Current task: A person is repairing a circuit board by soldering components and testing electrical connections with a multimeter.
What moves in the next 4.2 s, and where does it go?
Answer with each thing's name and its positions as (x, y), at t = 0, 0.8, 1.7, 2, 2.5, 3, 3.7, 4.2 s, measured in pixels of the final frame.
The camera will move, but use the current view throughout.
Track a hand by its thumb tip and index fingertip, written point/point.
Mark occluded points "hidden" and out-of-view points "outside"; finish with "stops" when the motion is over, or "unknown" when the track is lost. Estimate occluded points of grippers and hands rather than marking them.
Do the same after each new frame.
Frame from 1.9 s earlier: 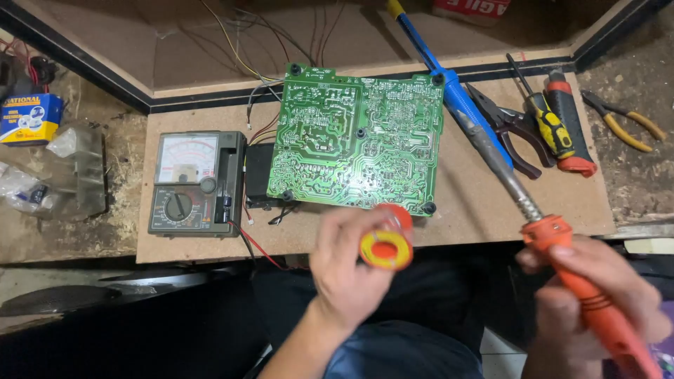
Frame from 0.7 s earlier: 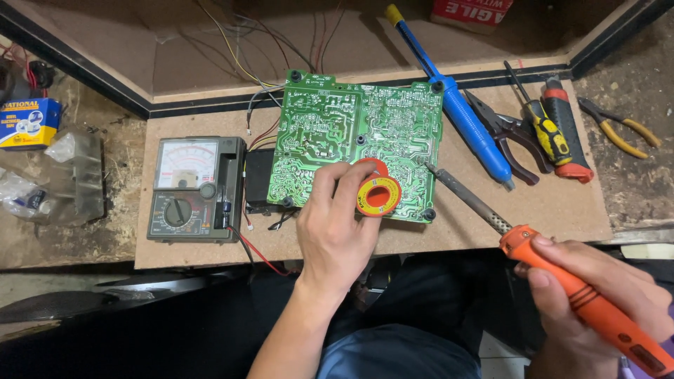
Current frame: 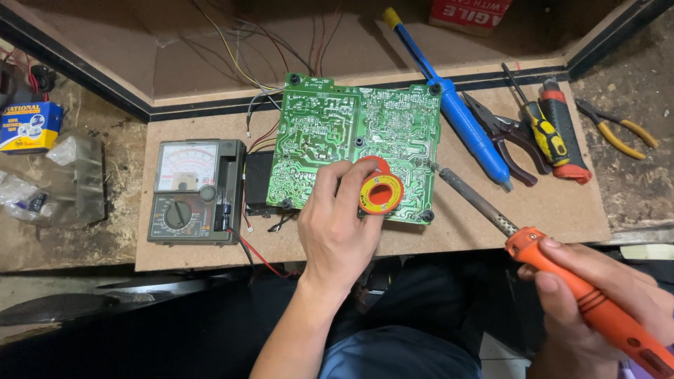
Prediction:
orange soldering iron: (529, 245) (520, 244) (535, 247) (528, 246) (525, 240) (524, 236) (557, 220) (577, 211)
orange and yellow solder spool: (380, 189) (384, 189) (369, 196) (364, 201) (348, 211) (324, 221) (276, 242) (333, 241)
left hand: (378, 194)/(370, 162) (380, 195)/(374, 162) (374, 198)/(362, 167) (371, 201)/(357, 175) (354, 212)/(339, 183) (335, 215)/(317, 193) (302, 225)/(272, 218) (352, 224)/(325, 219)
right hand: (536, 272)/(557, 243) (529, 269)/(552, 239) (557, 268)/(575, 245) (548, 267)/(565, 241) (543, 263)/(561, 238) (541, 255)/(558, 233) outside/(649, 214) (602, 248)/(617, 210)

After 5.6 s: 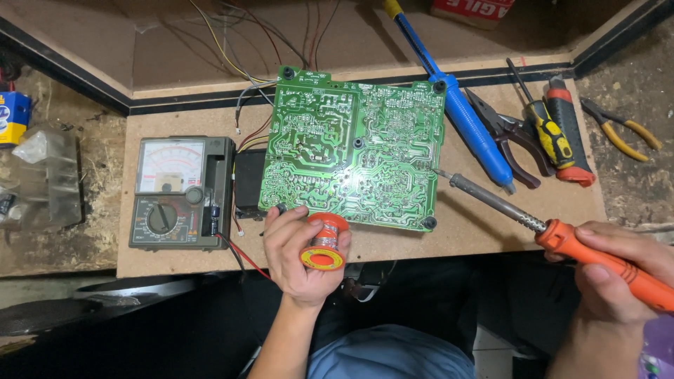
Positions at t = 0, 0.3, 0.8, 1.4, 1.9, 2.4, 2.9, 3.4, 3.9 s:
orange soldering iron: (558, 237) (557, 239) (553, 239) (554, 223) (554, 226) (553, 225) (551, 224) (554, 235) hidden
right hand: (590, 269)/(589, 231) (588, 272)/(587, 233) (580, 271)/(583, 235) (584, 255)/(590, 217) (583, 258)/(587, 218) (582, 256)/(586, 220) (578, 256)/(586, 216) (583, 270)/(587, 228) outside/(665, 204)

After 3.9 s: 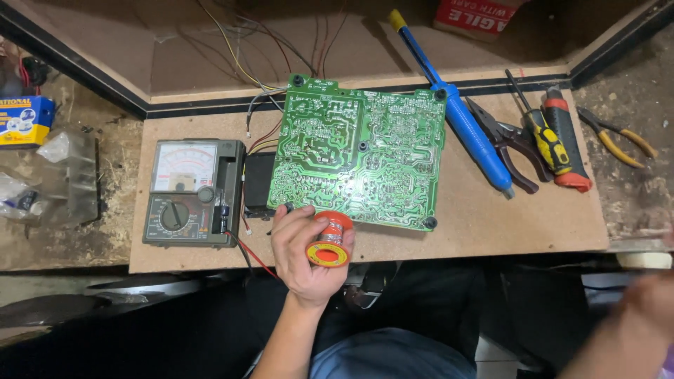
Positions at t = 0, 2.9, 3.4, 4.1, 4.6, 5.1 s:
orange and yellow solder spool: (329, 243) (299, 235) stops
green circuit board: (359, 154) (359, 154) (359, 154) (374, 157) (373, 133) (376, 135)
yellow-handled cutting pliers: (610, 135) (610, 135) (623, 125) (609, 187) (495, 173) (482, 169)
right hand: outside/(665, 211) (613, 161)/(617, 140) (634, 143)/(631, 130) (592, 196)/(601, 192) (513, 191)/(525, 168) (520, 178)/(517, 156)

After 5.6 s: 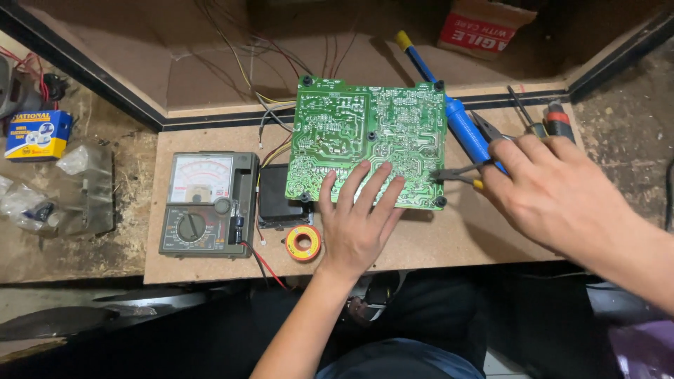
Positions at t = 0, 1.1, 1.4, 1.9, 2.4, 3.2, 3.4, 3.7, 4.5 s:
green circuit board: (369, 143) (363, 157) (363, 158) (364, 157) (366, 156) (378, 142) stops
yellow-handled cutting pliers: (471, 175) (423, 168) (420, 172) (422, 172) (425, 174) (481, 177) (473, 176) (470, 172) (462, 170)
left hand: (402, 203)/(399, 173) (381, 226)/(386, 216) (381, 226)/(386, 216) (383, 226)/(387, 216) (383, 230)/(389, 218) (443, 184)/(444, 163) (443, 190)/(446, 163) (447, 186)/(449, 164) (453, 173)/(454, 166)
right hand: (491, 187)/(501, 166) (465, 166)/(439, 152) (463, 158)/(433, 154) (470, 158)/(434, 156) (471, 165)/(438, 159) (487, 193)/(509, 192) (482, 191)/(502, 191) (486, 191)/(499, 185) (479, 186)/(487, 185)

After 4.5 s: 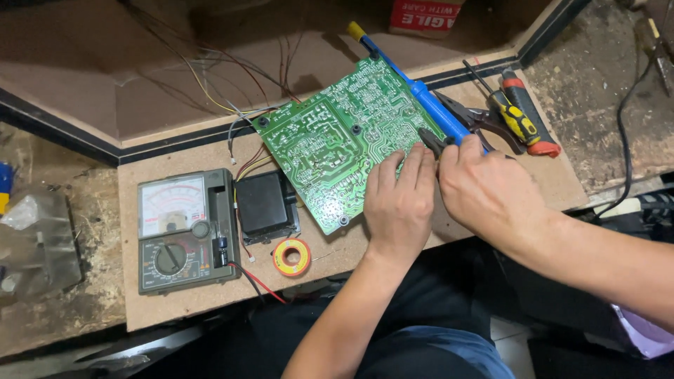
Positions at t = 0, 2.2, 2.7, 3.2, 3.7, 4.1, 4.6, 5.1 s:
orange soldering iron: hidden hidden (496, 192) (542, 155) (532, 157) stops
orange and yellow solder spool: (292, 257) (407, 270) (453, 247) (381, 178) (387, 171) (390, 172) (395, 168) (398, 166)
green circuit board: (352, 140) (371, 137) stops
yellow-handled cutting pliers: (440, 151) (571, 107) stops
left hand: (433, 155)/(432, 148) (429, 269)/(399, 243) (479, 251)/(445, 225) (387, 183)/(363, 160) (391, 176)/(369, 153) (393, 175)/(373, 154) (397, 172)/(377, 148) (398, 173)/(381, 149)

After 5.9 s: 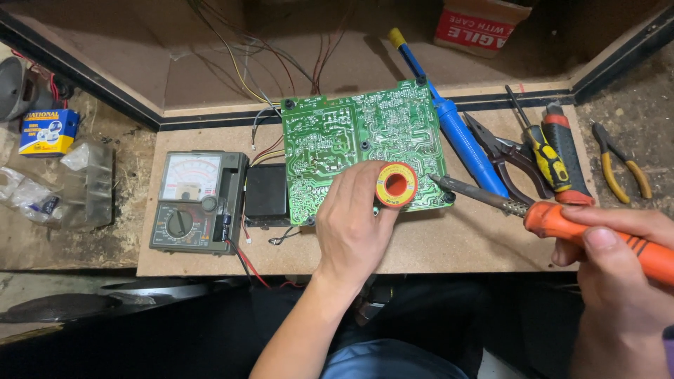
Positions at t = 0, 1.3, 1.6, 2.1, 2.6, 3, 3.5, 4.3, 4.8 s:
orange soldering iron: (547, 220) (497, 225) (528, 233) (524, 268) (517, 265) (516, 265) (511, 267) (507, 270) (590, 271)
orange and yellow solder spool: (396, 185) (425, 273) (430, 280) (390, 200) (395, 199) (399, 197) (402, 197) (386, 204) (384, 235)
left hand: (400, 188)/(382, 165) (461, 281)/(431, 249) (448, 294)/(434, 254) (395, 212)/(381, 182) (395, 212)/(384, 186) (399, 210)/(387, 185) (404, 210)/(389, 185) (392, 215)/(374, 189) (393, 236)/(375, 212)
right hand: (600, 232)/(585, 209) (481, 273)/(496, 246) (499, 262)/(518, 256) (545, 291)/(560, 274) (534, 283)/(550, 270) (530, 283)/(550, 273) (526, 285)/(542, 274) (511, 293)/(533, 273) (635, 281)/(629, 271)

